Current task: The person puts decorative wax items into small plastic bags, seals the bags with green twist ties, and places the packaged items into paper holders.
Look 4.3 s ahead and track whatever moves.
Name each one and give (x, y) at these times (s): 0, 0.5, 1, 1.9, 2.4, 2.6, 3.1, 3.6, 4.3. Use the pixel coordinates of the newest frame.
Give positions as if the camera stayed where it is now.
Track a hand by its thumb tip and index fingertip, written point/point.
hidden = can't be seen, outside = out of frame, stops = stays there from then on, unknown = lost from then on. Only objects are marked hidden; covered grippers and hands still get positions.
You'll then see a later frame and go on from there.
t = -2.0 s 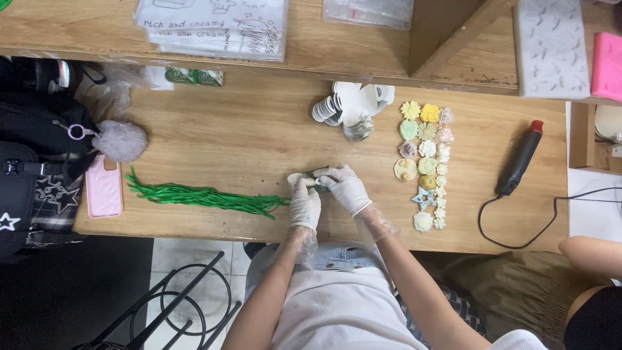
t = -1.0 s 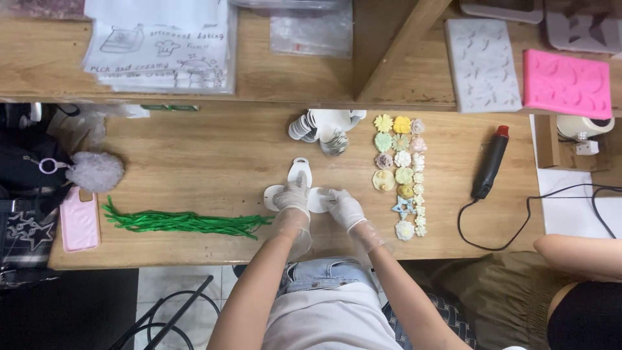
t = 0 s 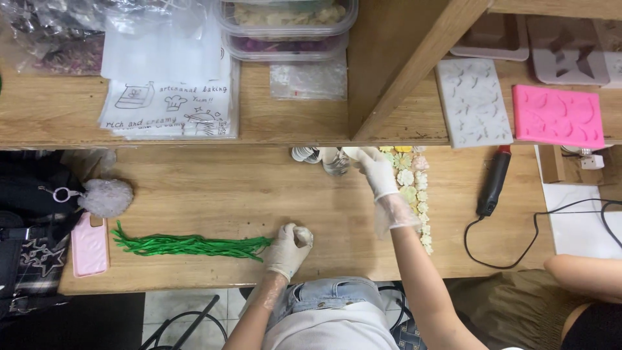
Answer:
leaf-print petal-shaped paper holder: (354, 155) (331, 157) (332, 153) (342, 134) stops
small printed plastic bag: (302, 235) (302, 235) (303, 235) (298, 225) (214, 257) (189, 273) (120, 316) (117, 323) (88, 317)
left hand: (311, 240)/(294, 225) (309, 238)/(295, 226) (314, 244)/(295, 225) (285, 227)/(291, 229) (212, 257)/(213, 234) (175, 288)/(174, 254) (138, 310)/(130, 292) (121, 312)/(123, 291) outside/(15, 296)
right hand: (362, 153)/(358, 147) (335, 167)/(345, 159) (330, 156)/(346, 151) (293, 229)/(296, 216) (238, 264)/(235, 243) (226, 260)/(222, 245) (136, 328)/(112, 313) (110, 320)/(100, 314) (156, 317)/(165, 287)

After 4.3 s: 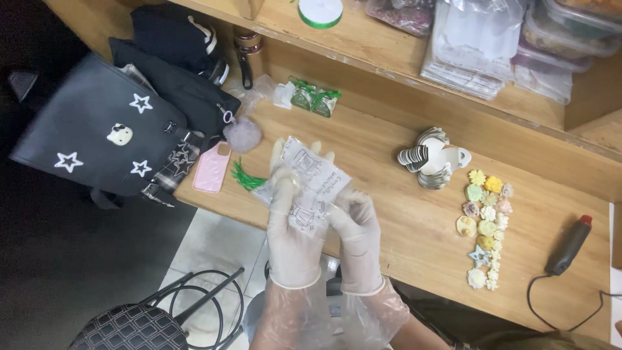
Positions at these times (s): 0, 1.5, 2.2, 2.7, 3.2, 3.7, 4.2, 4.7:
small printed plastic bag: (306, 184) (391, 180) (412, 188) (390, 189) (360, 209) (364, 211) (362, 217) (354, 217)
small cream wax flower: (285, 179) (391, 173) (406, 206) (456, 244) (489, 290) (487, 282) (491, 289) (491, 289)
left hand: (285, 183)/(284, 143) (376, 159)/(387, 139) (413, 165)/(419, 150) (377, 166)/(388, 157) (351, 186)/(358, 185) (355, 188)/(358, 188) (351, 192)/(357, 196) (340, 192)/(349, 196)
right hand: (330, 212)/(336, 195) (388, 202)/(389, 183) (380, 216)/(400, 195) (449, 243)/(451, 243) (479, 286)/(492, 292) (473, 283)/(488, 287) (479, 287)/(504, 294) (467, 301)/(490, 298)

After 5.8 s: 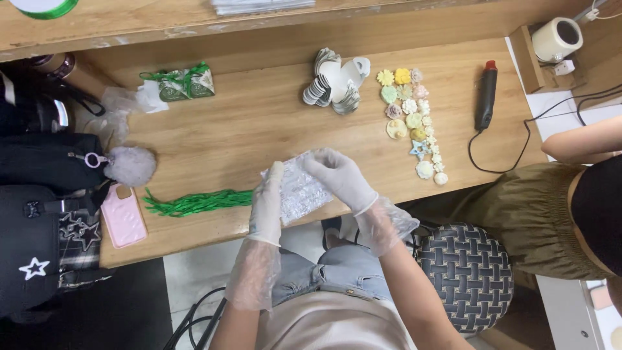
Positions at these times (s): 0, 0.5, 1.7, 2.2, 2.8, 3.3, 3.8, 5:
small printed plastic bag: (300, 188) (301, 158) (276, 193) outside outside outside outside outside
left hand: (273, 165)/(287, 167) (263, 191)/(271, 180) (243, 159)/(261, 166) (308, 42)/outside (300, 60)/(275, 18) (297, 54)/(271, 11) (235, 61)/(202, 25) (234, 33)/outside
right hand: (313, 160)/(310, 157) (320, 143)/(317, 147) (318, 175)/(287, 167) outside (276, 38)/outside (236, 25)/outside (239, 55)/outside (362, 86)/(353, 40)

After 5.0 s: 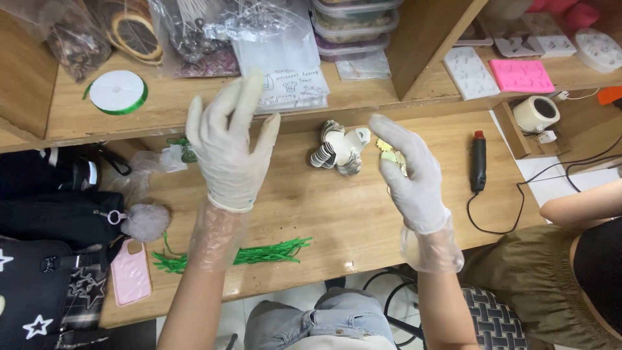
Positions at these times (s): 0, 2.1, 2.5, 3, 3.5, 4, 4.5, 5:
leaf-print petal-shaped paper holder: hidden (222, 129) (238, 193) (255, 207) (285, 226) (307, 241) (321, 245) (322, 248)
single green ribbon tie: hidden (211, 123) (217, 174) (247, 184) (295, 193) (300, 216) (318, 233) (332, 241)
right hand: (379, 163)/(372, 127) (226, 123)/(229, 114) (262, 176)/(265, 176) (288, 188)/(284, 185) (310, 180)/(309, 180) (309, 165)/(313, 147) (315, 229)/(310, 222) (323, 239)/(316, 231)

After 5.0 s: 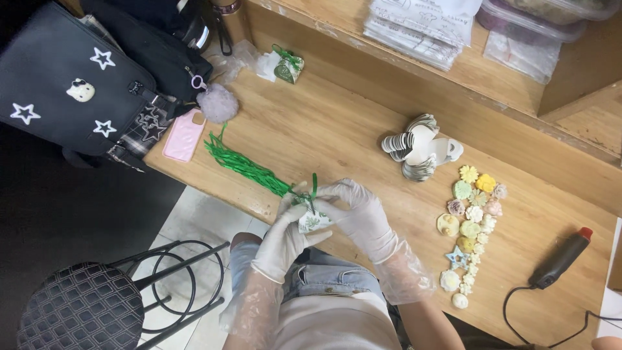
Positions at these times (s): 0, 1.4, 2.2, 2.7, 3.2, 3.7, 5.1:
leaf-print petal-shaped paper holder: (313, 217) (301, 200) (301, 162) (301, 162) (301, 162) (301, 162) (335, 192)
single green ribbon tie: (311, 194) (369, 157) (375, 164) (333, 165) (259, 183) hidden hidden
bunch of green ribbon ties: (258, 174) (258, 174) (258, 174) (258, 174) (257, 183) (261, 189) (254, 172)
left hand: (298, 206)/(307, 188) (296, 187)/(290, 187) (353, 172)/(353, 151) (308, 169)/(310, 174) (227, 166)/(229, 166) (222, 165)/(226, 152) (329, 193)/(326, 189)
right hand: (317, 206)/(316, 195) (406, 149)/(405, 150) (400, 159)/(393, 156) (360, 161)/(349, 163) (290, 211)/(290, 208) (296, 218)/(306, 199) (340, 188)/(346, 185)

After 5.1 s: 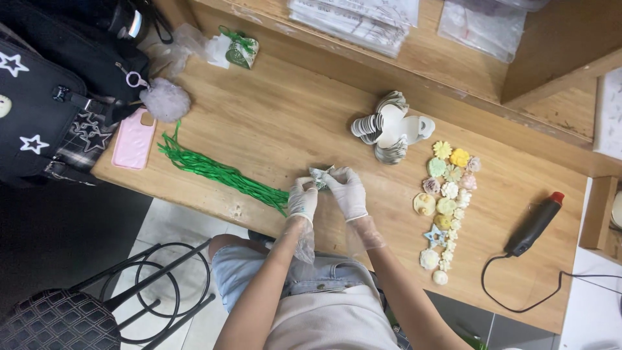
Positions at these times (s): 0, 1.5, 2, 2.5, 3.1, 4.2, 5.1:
leaf-print petal-shaped paper holder: (320, 179) (316, 179) (316, 181) (315, 180) (317, 182) (331, 194) (326, 197)
left hand: (313, 183)/(309, 179) (305, 196)/(303, 189) (325, 190)/(314, 175) (321, 188)/(318, 183) (317, 189)/(317, 180) (331, 203)/(333, 168) (325, 203)/(331, 192)
right hand: (323, 179)/(329, 175) (331, 176)/(316, 167) (325, 180)/(326, 176) (325, 178)/(328, 166) (327, 186)/(338, 184) (365, 195)/(362, 187) (340, 182)/(352, 173)

